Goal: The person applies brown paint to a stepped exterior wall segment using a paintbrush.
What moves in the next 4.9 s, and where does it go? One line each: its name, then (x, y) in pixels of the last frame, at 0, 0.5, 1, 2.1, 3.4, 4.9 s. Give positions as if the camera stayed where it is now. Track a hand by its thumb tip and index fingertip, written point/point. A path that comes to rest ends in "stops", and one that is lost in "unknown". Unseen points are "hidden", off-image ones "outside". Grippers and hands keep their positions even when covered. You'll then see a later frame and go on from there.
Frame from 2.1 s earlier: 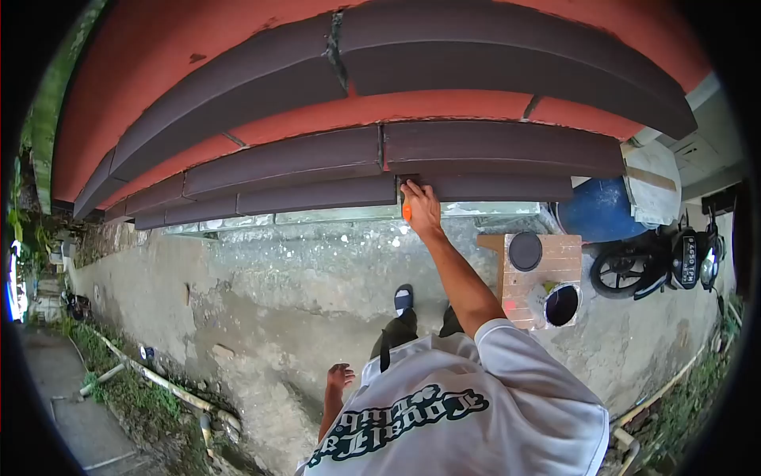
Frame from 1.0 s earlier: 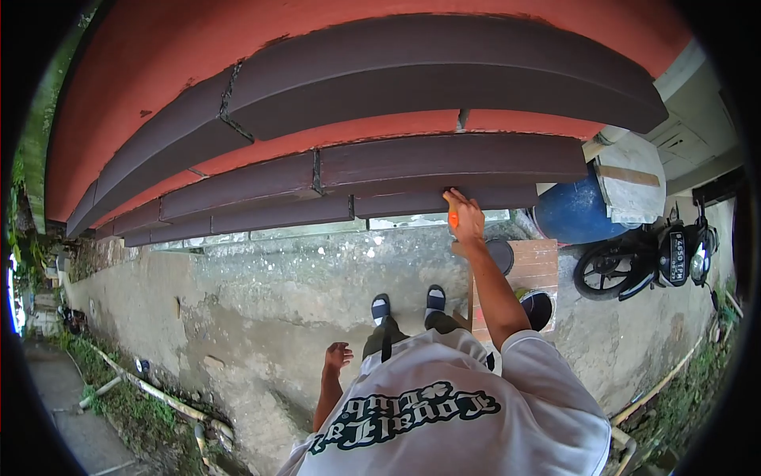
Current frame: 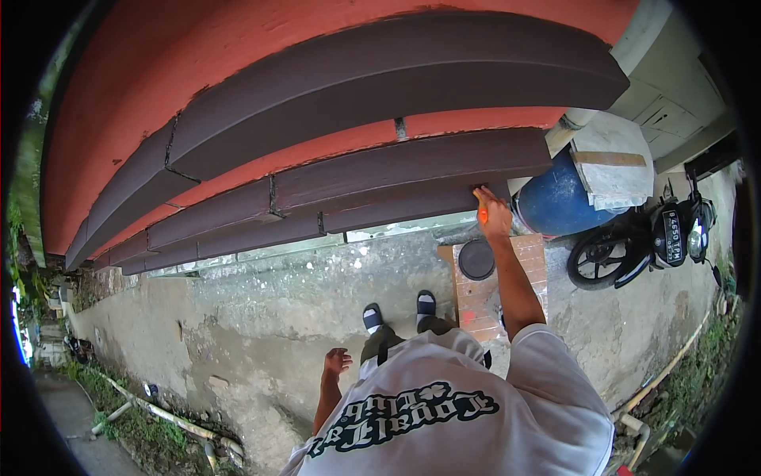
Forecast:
paintbrush with orange-tipped handle: (482, 206) (499, 198) (419, 198) (481, 188) (392, 200) (387, 202)
left hand: (342, 349)/(347, 350) (342, 352)/(348, 353) (345, 356)/(351, 357) (344, 350)/(349, 350) (333, 356)/(339, 355) (291, 361)/(297, 361)
right hand: (485, 208)/(479, 189) (500, 199)/(501, 184) (417, 202)/(423, 196) (474, 187)/(481, 184) (383, 200)/(391, 201) (385, 204)/(394, 204)

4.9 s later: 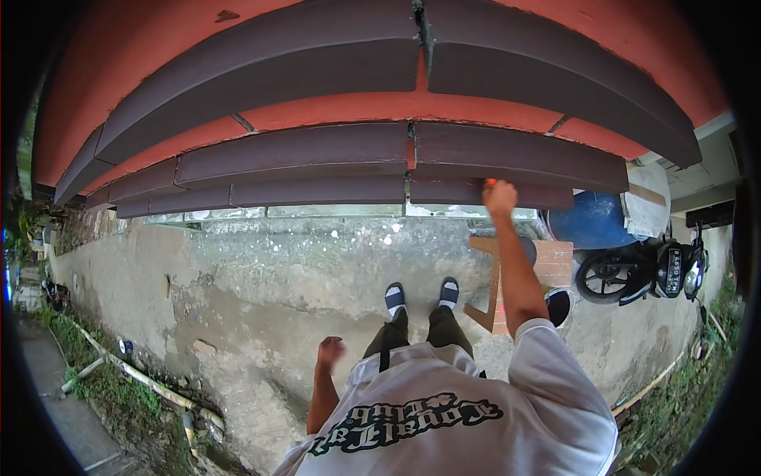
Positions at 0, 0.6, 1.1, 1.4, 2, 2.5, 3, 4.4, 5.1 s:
paintbrush with orange-tipped handle: (490, 183) (454, 178) (422, 174) (459, 181) (484, 180) (451, 184) (448, 194) (572, 197) (588, 203)
left hand: (337, 338)/(342, 339) (333, 346)/(339, 347) (335, 349)/(341, 349) (332, 345)/(338, 346) (333, 350)/(339, 350) (331, 350)/(337, 350) (337, 351)/(343, 352) (394, 324)/(396, 325) (406, 315)/(407, 317)
right hand: (488, 185)/(496, 188) (466, 179)/(474, 177) (423, 172)/(428, 171) (454, 179)/(465, 180) (472, 181)/(480, 183) (435, 183)/(437, 179) (442, 190)/(440, 184) (567, 204)/(571, 197) (585, 206)/(587, 199)

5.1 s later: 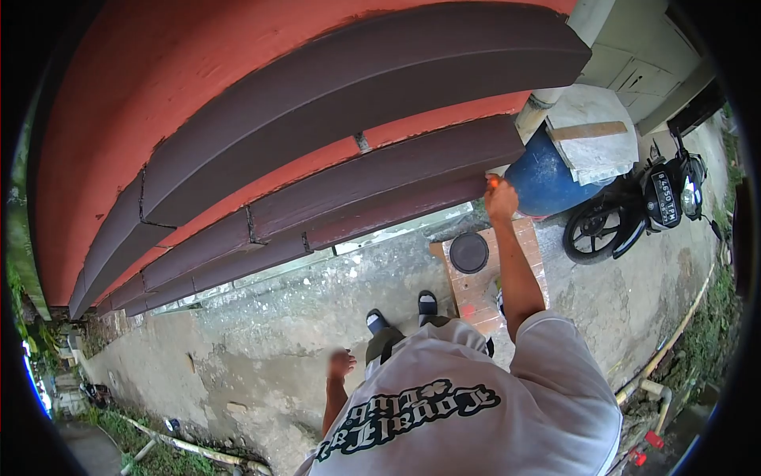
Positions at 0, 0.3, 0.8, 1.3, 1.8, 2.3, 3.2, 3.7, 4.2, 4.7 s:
paintbrush with orange-tipped handle: (492, 182) (425, 201) (483, 183) (472, 196) (482, 191) (484, 187) (465, 180) (347, 223) (303, 238) (314, 233)
left hand: (344, 350)/(349, 350) (348, 353)/(353, 353) (346, 355)/(351, 355) (347, 360)/(352, 361) (344, 373)/(349, 374) (341, 372)/(346, 374) (328, 382)/(333, 385) (310, 386)/(316, 387) (303, 390)/(309, 390) (304, 397)/(310, 399)
right hand: (489, 188)/(490, 178) (421, 202)/(419, 197) (483, 184)/(477, 178) (473, 194)/(465, 190) (481, 189)/(476, 185) (487, 184)/(480, 179) (457, 186)/(460, 182) (335, 227)/(336, 225) (299, 243)/(298, 239) (305, 236)/(305, 234)

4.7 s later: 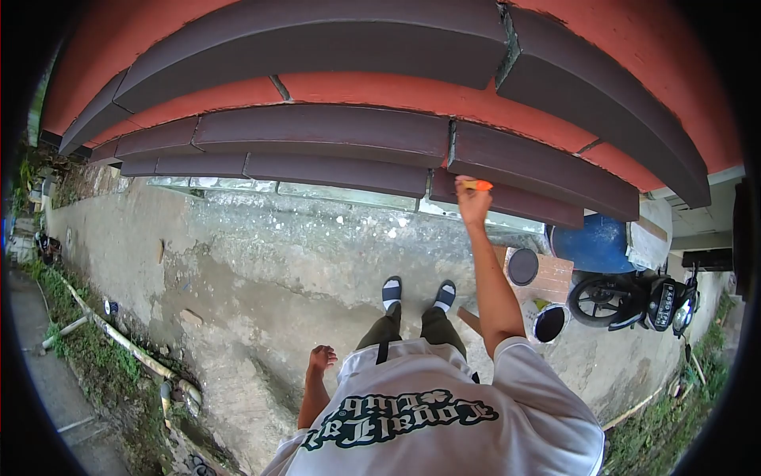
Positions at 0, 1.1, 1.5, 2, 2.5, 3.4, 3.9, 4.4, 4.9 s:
paintbrush with orange-tipped handle: (472, 184) (449, 175) (470, 180) (520, 193) (589, 214) (592, 223) (594, 227) (537, 226) (554, 244)
left hand: (328, 346)/(333, 350) (317, 344)/(323, 348) (321, 343)/(326, 346) (337, 339)/(341, 342) (368, 340)/(373, 342) (402, 335)/(406, 336) (401, 326)/(406, 329) (410, 320)/(412, 323) (402, 341)/(407, 340)
right hand: (460, 182)/(461, 180) (446, 173)/(454, 171) (466, 174)/(474, 173) (514, 185)/(522, 189) (583, 213)/(586, 211) (579, 209)/(581, 209) (589, 221)/(589, 218) (537, 227)/(539, 219) (553, 241)/(555, 235)

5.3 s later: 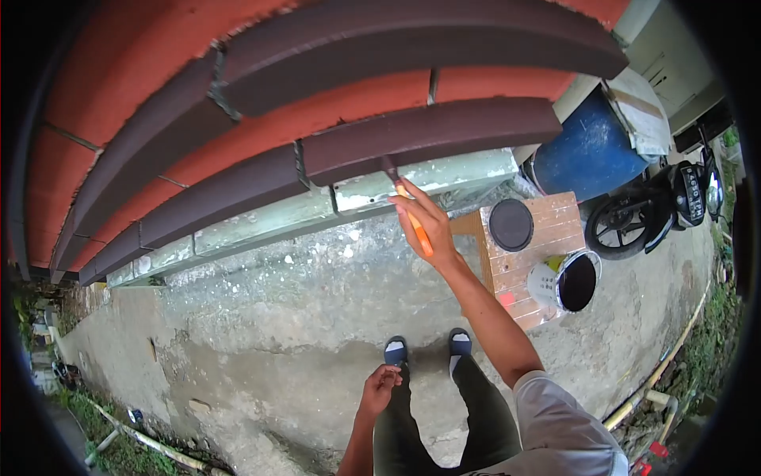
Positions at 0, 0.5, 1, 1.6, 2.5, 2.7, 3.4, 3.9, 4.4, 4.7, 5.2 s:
paintbrush with orange-tipped handle: (407, 205) (437, 196) (510, 181) (541, 183) (501, 187) (523, 182) (562, 174) (543, 180) (521, 188) (555, 173) (555, 180)
left hand: (392, 374)/(399, 372) (429, 356)/(433, 355) (435, 358)/(438, 357) (444, 353)/(448, 352) (457, 345)/(459, 344) (466, 351)/(469, 350) (462, 359)/(465, 355) (460, 360)/(462, 360) (465, 359)/(467, 358) (464, 362)/(467, 361) (463, 365)/(466, 365)
right hand: (402, 210)/(397, 200) (431, 193)/(426, 186) (504, 175)/(504, 167) (534, 172)/(534, 164) (495, 184)/(497, 176) (519, 179)/(519, 170) (561, 167)/(561, 159) (540, 175)/(538, 168) (518, 185)/(518, 179) (551, 167)/(551, 161) (554, 171)/(551, 165)

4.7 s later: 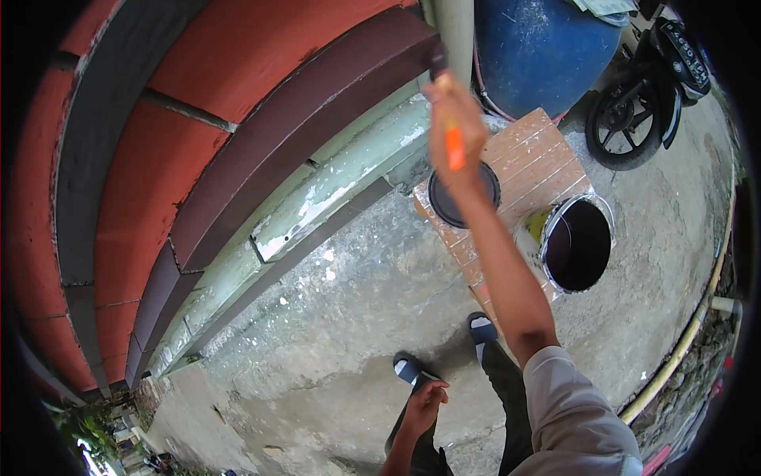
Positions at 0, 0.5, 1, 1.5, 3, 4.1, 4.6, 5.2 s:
paintbrush with orange-tipped handle: (447, 105) (446, 118) (276, 259) (239, 283) (225, 283) (212, 298) (227, 290) (251, 273)
left hand: (442, 391)/(447, 388) (436, 399)/(442, 396) (410, 415)/(415, 411) (379, 422)/(382, 420) (373, 428)/(375, 426) (359, 438)/(363, 442) (369, 445)/(369, 450) (367, 446)/(361, 439)
right hand: (436, 100)/(430, 91) (436, 106)/(426, 99) (277, 254)/(254, 251) (236, 280)/(224, 277) (219, 281)/(213, 270) (204, 293)/(196, 284) (225, 288)/(214, 284) (244, 272)/(239, 262)

